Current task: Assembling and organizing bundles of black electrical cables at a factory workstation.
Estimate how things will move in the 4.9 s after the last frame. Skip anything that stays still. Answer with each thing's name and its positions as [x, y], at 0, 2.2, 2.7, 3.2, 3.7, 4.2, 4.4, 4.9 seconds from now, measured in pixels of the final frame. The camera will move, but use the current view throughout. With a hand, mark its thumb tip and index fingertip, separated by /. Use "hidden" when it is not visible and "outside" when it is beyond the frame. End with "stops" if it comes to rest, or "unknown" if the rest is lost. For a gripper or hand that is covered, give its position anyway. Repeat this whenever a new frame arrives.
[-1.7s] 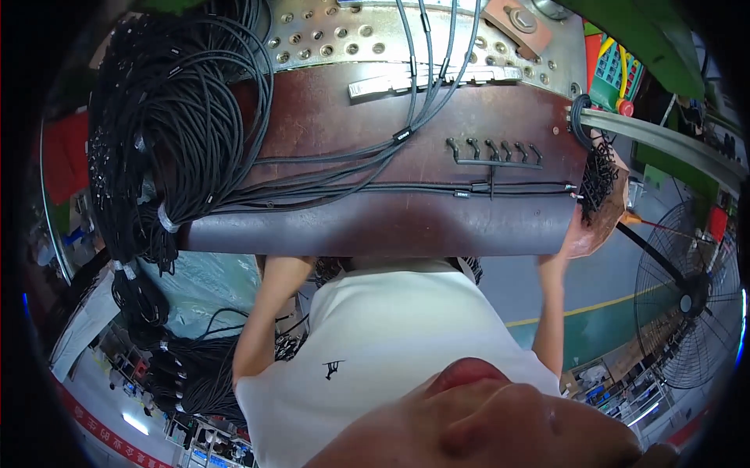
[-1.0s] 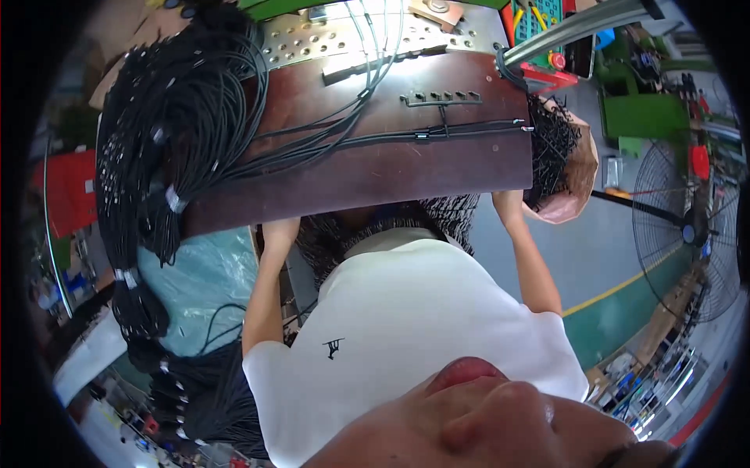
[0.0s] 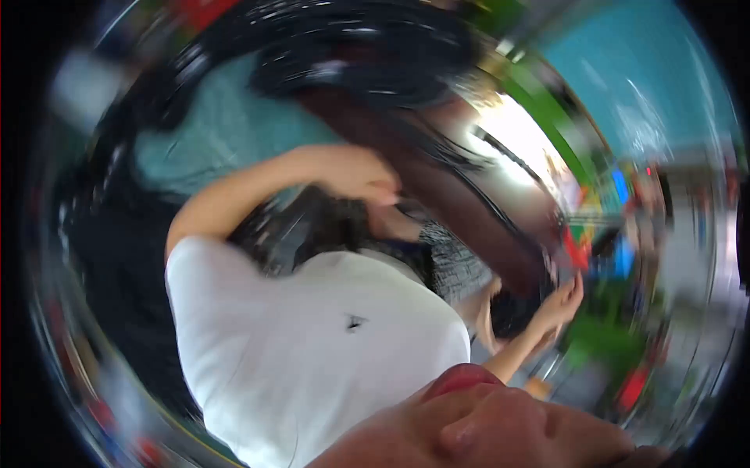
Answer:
taped bundle of black cables with metal plugs: hidden hidden [676, 41] [538, 107] [479, 23] [457, 23] [467, 55] [496, 100]
right hand: [564, 278]/[571, 272] [670, 193]/[344, 49] [663, 269]/[688, 170] [570, 83]/[584, 72] [693, 173]/[689, 91] unknown

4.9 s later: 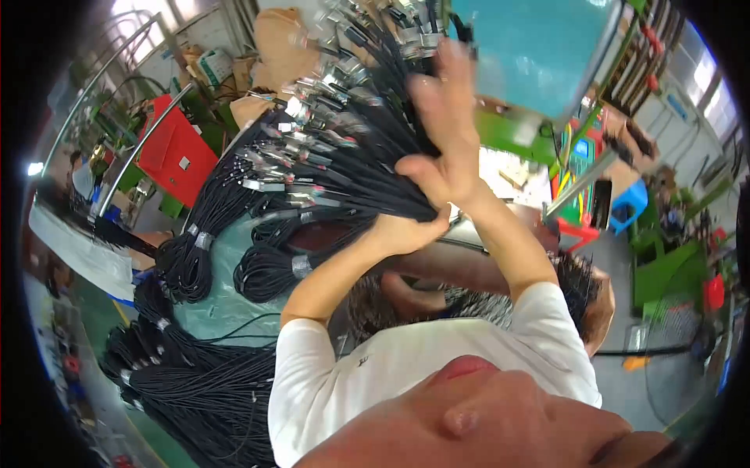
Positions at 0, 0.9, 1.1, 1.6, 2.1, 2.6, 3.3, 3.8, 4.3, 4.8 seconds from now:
taped bundle of black cables with metal plugs: [393, 187] [422, 309] [419, 317] [424, 267] [427, 274] [436, 271] [417, 273] stops
small bunch of black cables: [487, 247] [487, 247] [487, 247] [487, 247] [487, 247] [487, 247] [473, 218] [474, 221] [492, 232] [518, 231]
left hand: [427, 209]/[427, 186] [331, 301]/[342, 269] [309, 293]/[334, 259] [314, 225]/[336, 201] [373, 251]/[393, 208] [447, 268]/[463, 226] [462, 219]/[463, 210] [468, 225]/[467, 212] [489, 223]/[475, 230] [518, 222]/[509, 240]
right hand: [411, 145]/[456, 60] [531, 279]/[522, 254] [557, 284]/[545, 253] [535, 247]/[529, 237] [536, 260]/[523, 256] [502, 277]/[510, 239] [513, 227]/[517, 214] [487, 186]/[479, 180] [507, 236]/[508, 221] [523, 250]/[505, 254]

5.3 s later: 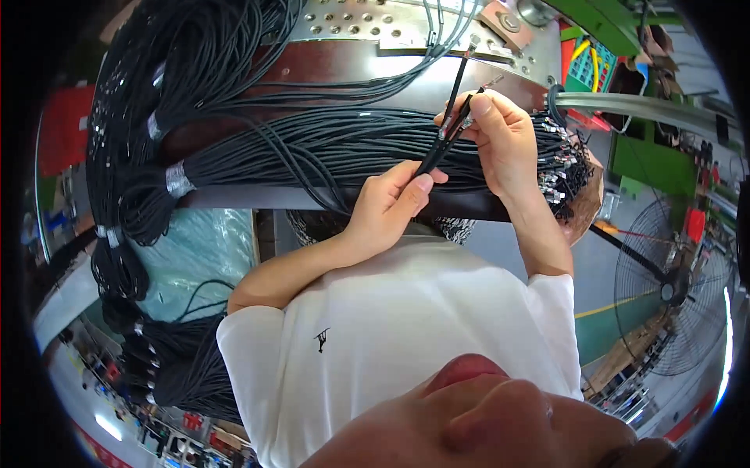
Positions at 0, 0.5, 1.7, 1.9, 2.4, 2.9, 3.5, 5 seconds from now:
slotted metal fixture bar: hidden hidden [404, 102] [414, 103] [426, 107] [427, 106] [431, 104] [455, 104]
small bunch of black cables: [436, 154] [382, 144] [372, 155] [388, 158] [424, 180] [394, 171] [419, 175] [447, 175]
left hand: [429, 176]/[441, 180] [385, 152]/[413, 148] [373, 155]/[406, 167] [386, 161]/[419, 176] [419, 179]/[437, 194] [386, 126]/[421, 146] [420, 141]/[449, 169] [421, 110]/[431, 93]
right hand: [475, 95]/[446, 106] [439, 116]/[430, 106] [426, 99]/[425, 92] [428, 98]/[424, 88] [459, 98]/[436, 77] [449, 110]/[445, 101] [448, 110]/[443, 102] [486, 109]/[484, 101]

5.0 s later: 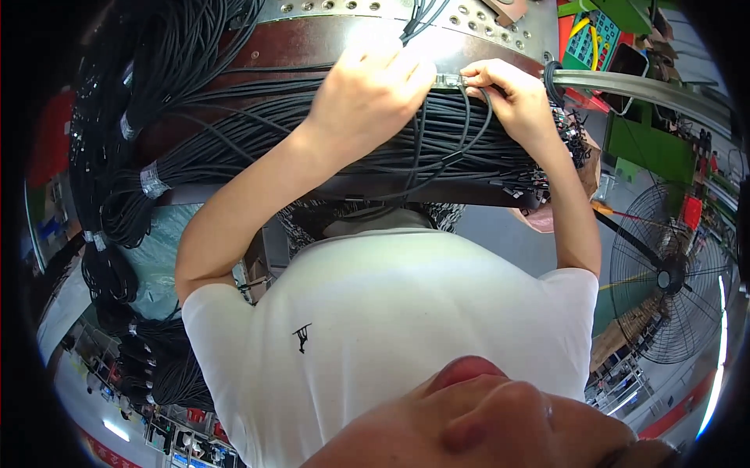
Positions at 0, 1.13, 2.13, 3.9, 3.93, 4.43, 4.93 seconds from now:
slotted metal fixture bar: [443, 81] [428, 86] [417, 84] hidden hidden hidden hidden
small bunch of black cables: [410, 30] [410, 30] [192, 44] hidden hidden hidden hidden
small bunch of black cables: [434, 158] [425, 165] [417, 170] [390, 45] stops
left hand: [404, 88]/[415, 68] outside [157, 38]/[197, 55] [328, 52]/[339, 28] [307, 133]/[327, 106] [281, 187]/[277, 169] [280, 183]/[280, 171]
right hand: [478, 86]/[474, 78] outside [431, 71]/[431, 48] [551, 64]/[555, 39] [587, 114]/[595, 93] [480, 198]/[485, 183] [491, 187]/[495, 175]

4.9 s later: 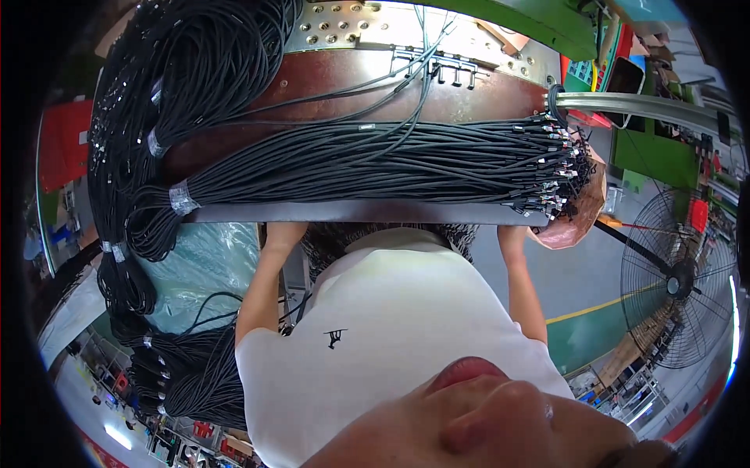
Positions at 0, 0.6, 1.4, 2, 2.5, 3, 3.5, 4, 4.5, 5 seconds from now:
slotted metal fixture bar: [424, 53] [424, 53] [431, 52] [475, 123] [462, 118] stops
black comb-shaped plastic runner: [436, 68] [453, 82] hidden hidden hidden hidden hidden hidden hidden hidden
small bunch of black cables: hidden hidden [470, 172] [470, 165] [282, 154] [442, 176] [441, 160] [447, 167] [469, 181] [475, 178]
left hand: [305, 205]/[305, 194] [430, 188]/[421, 115] [469, 186]/[449, 171] [482, 178]/[493, 180] [306, 171]/[377, 153] [445, 182]/[462, 195] [443, 147]/[467, 144] [450, 150]/[472, 165] [466, 175]/[464, 194] [497, 165]/[486, 208]
right hand: [504, 209]/[508, 198] [468, 76]/[494, 55] [446, 46]/[440, 31] [540, 116]/[534, 104] [468, 120]/[468, 109] [478, 104]/[473, 99] [470, 125]/[472, 116] [471, 119]/[473, 112] [507, 117]/[505, 112] [500, 122]/[498, 115]

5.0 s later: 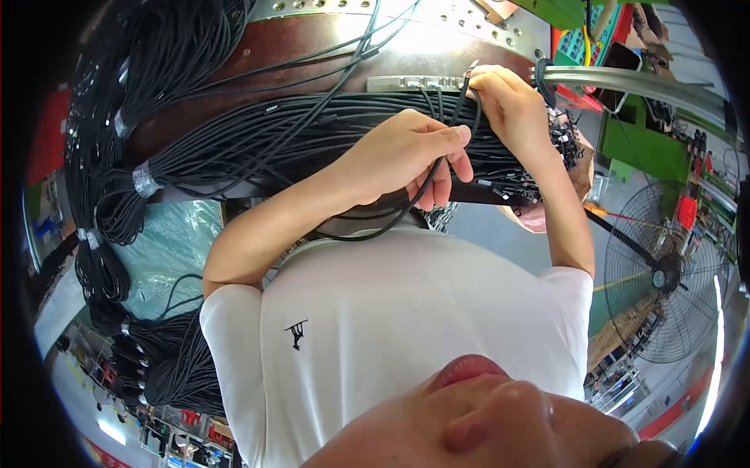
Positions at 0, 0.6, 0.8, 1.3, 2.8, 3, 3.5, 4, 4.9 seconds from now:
small bunch of black cables: [361, 54] [361, 54] [361, 54] [390, 39] hidden hidden hidden hidden hidden
small bunch of black cables: [445, 146] [445, 160] [446, 158] [448, 157] [367, 48] [380, 41] [390, 75] [385, 79] [385, 79]
left hand: [470, 131]/[459, 180] [366, 67]/[379, 89] outside/[332, 8] outside outside outside outside outside [267, 200]/[265, 182]
right hand: [477, 91]/[475, 83] [490, 90]/[484, 80] [489, 92]/[484, 83] outside outside outside outside outside [487, 203]/[498, 187]

